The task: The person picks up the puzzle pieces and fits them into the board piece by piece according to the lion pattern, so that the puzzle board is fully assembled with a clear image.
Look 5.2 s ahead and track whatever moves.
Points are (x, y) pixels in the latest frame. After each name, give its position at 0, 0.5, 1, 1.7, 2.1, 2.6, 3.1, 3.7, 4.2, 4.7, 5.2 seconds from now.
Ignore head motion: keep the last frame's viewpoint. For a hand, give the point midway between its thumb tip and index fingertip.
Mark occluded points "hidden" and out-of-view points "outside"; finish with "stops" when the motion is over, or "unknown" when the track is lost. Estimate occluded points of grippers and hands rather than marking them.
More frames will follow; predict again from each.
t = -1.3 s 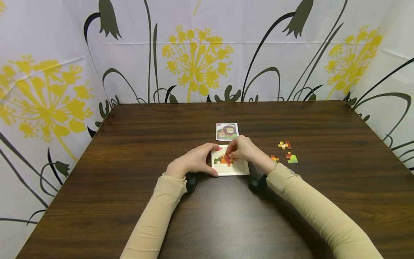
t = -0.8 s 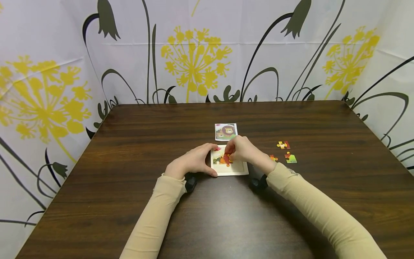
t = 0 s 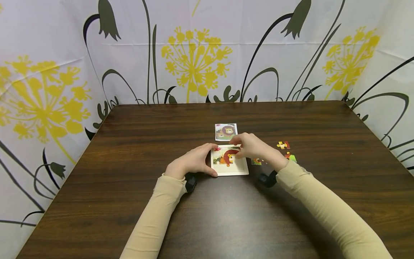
right hand: (224, 151) (235, 148) (251, 143) (273, 141) (278, 141) stops

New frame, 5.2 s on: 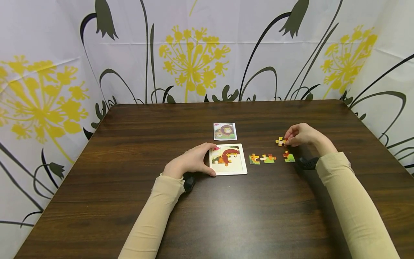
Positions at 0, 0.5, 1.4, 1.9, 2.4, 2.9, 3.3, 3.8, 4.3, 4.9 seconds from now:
yellow and red lion-face puzzle piece: (282, 141) (278, 139) (250, 143) (240, 151) (236, 156) stops
right hand: (276, 141) (272, 137) (246, 141) (236, 148) (230, 153) (228, 154) stops

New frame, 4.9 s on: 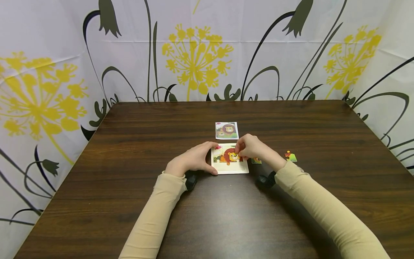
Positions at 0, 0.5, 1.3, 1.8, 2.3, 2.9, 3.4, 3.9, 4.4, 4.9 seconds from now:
right hand: (230, 155) (227, 157) (226, 157) (227, 157) (229, 153) (235, 149) (242, 152) (257, 152) (267, 151) (273, 152)

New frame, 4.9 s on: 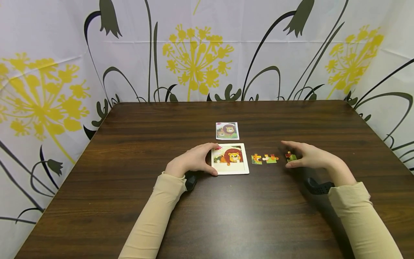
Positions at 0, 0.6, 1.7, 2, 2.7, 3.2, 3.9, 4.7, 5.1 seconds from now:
green and red corner puzzle piece: (291, 157) (291, 157) (291, 156) (291, 156) (290, 156) (288, 155) (283, 153) (251, 152) (243, 156)
right hand: (273, 153) (279, 154) (280, 156) (280, 156) (281, 155) (281, 152) (274, 149) (243, 148) (235, 151)

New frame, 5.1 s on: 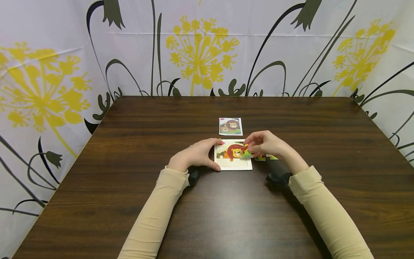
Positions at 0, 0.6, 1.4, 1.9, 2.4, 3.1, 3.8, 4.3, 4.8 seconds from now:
green and red corner puzzle piece: (246, 153) (243, 157) (242, 161) stops
right hand: (238, 148) (234, 150) (234, 154) (235, 156) stops

